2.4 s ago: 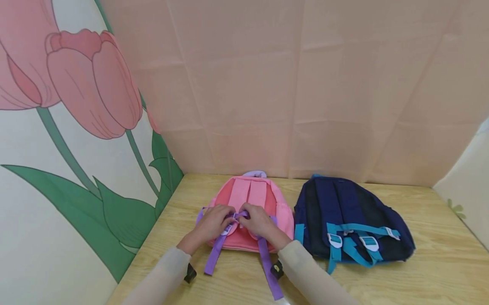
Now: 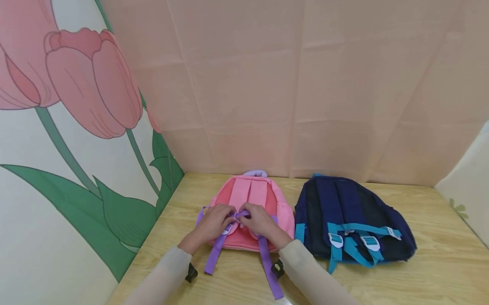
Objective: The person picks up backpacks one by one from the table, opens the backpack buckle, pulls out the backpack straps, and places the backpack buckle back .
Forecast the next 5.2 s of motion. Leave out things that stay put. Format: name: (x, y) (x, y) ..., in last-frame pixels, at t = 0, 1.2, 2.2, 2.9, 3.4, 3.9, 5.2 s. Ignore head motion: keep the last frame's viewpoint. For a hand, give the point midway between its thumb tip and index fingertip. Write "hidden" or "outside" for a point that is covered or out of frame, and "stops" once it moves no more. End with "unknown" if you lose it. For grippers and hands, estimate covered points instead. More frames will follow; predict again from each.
right hand: (247, 216) (248, 217) (248, 217) (252, 208) (262, 211) (259, 219) (246, 219)

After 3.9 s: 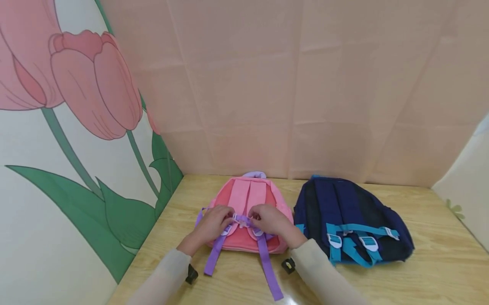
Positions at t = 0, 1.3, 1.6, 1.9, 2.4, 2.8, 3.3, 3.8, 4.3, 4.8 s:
right hand: (258, 220) (245, 220) (245, 219) (246, 219) (247, 218) (248, 218) (249, 218) (252, 217) (255, 216) (259, 217)

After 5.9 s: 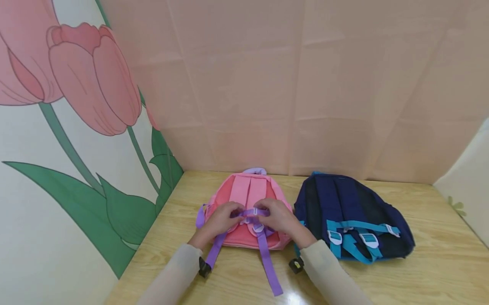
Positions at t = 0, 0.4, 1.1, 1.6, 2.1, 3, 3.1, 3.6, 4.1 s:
purple chest strap of the pink backpack: (252, 213) (253, 212) (255, 213) (257, 214) (259, 214) (260, 215) stops
right hand: (264, 213) (265, 214) (269, 214) (271, 215) (273, 217) (279, 217) (280, 218) (283, 220) (283, 220)

